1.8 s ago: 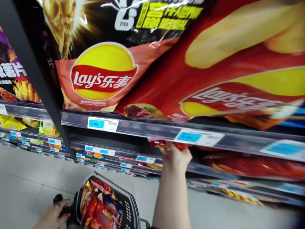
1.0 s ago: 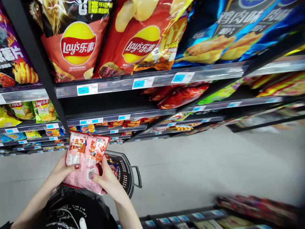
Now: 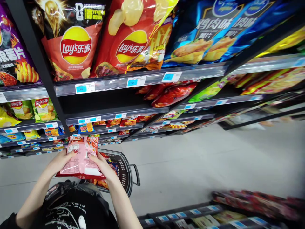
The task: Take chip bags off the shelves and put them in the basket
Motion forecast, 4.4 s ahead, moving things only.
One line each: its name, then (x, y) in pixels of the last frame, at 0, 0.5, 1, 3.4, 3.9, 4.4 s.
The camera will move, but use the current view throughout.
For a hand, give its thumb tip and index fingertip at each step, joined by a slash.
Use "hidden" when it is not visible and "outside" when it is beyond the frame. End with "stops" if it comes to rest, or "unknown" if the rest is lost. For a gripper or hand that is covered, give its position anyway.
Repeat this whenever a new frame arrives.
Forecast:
red and pink chip bag: (82, 159) (87, 149) (79, 140) hidden hidden hidden
red and pink chip bag: (174, 95) (174, 95) (174, 95) (189, 87) (193, 90) (110, 128)
left hand: (76, 150)/(76, 147) (76, 159)/(74, 142) (79, 161)/(75, 142) unknown
right hand: (88, 155)/(87, 150) (92, 162)/(96, 141) (77, 173)/(80, 152) (154, 83)/(157, 83) (176, 93)/(181, 97) (120, 135)/(118, 133)

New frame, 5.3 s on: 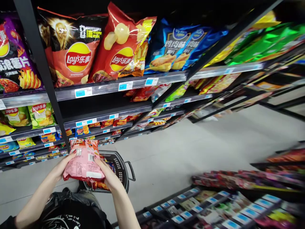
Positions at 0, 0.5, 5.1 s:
red and pink chip bag: (143, 94) (143, 94) (128, 120)
left hand: (78, 153)/(82, 155) (72, 166)/(75, 152) (94, 139)/(95, 139)
right hand: (94, 157)/(89, 154) (93, 175)/(93, 151) (132, 126)/(128, 123)

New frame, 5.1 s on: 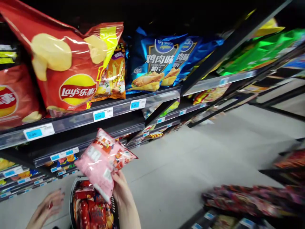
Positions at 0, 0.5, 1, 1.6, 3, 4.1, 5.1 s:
red and pink chip bag: (103, 163) outside outside outside outside (132, 218) hidden
left hand: (55, 200)/(62, 191) outside/(44, 201) outside/(47, 219) outside/(40, 220) outside outside unknown
right hand: (110, 172)/(107, 163) outside/(76, 195) outside/(70, 215) outside/(85, 211) outside (129, 225)/(141, 220) (119, 115)/(125, 112)

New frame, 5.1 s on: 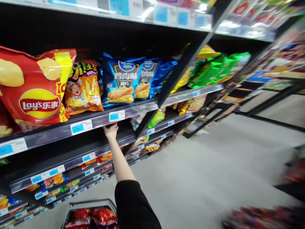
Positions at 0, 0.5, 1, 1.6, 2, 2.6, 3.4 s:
red and pink chip bag: hidden hidden (76, 197) outside outside outside outside

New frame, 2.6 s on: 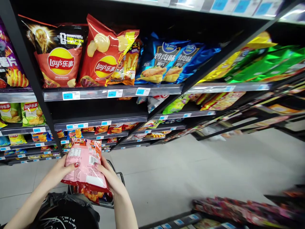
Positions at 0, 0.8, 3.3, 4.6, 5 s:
red and pink chip bag: (86, 165) (86, 158) hidden hidden hidden
red and pink chip bag: hidden hidden (135, 88) hidden (107, 144)
left hand: (77, 163)/(77, 152) (73, 172)/(69, 146) unknown
right hand: (95, 164)/(94, 152) (95, 172)/(101, 148) unknown

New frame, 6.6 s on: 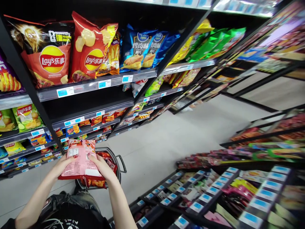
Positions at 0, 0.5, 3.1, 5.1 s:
red and pink chip bag: (81, 160) (86, 150) hidden (101, 154)
blue Orion chip bag: hidden hidden (68, 130) (72, 168)
left hand: (77, 156)/(77, 150) (79, 171)/(73, 151) unknown
right hand: (88, 155)/(85, 155) (86, 164)/(96, 149) unknown

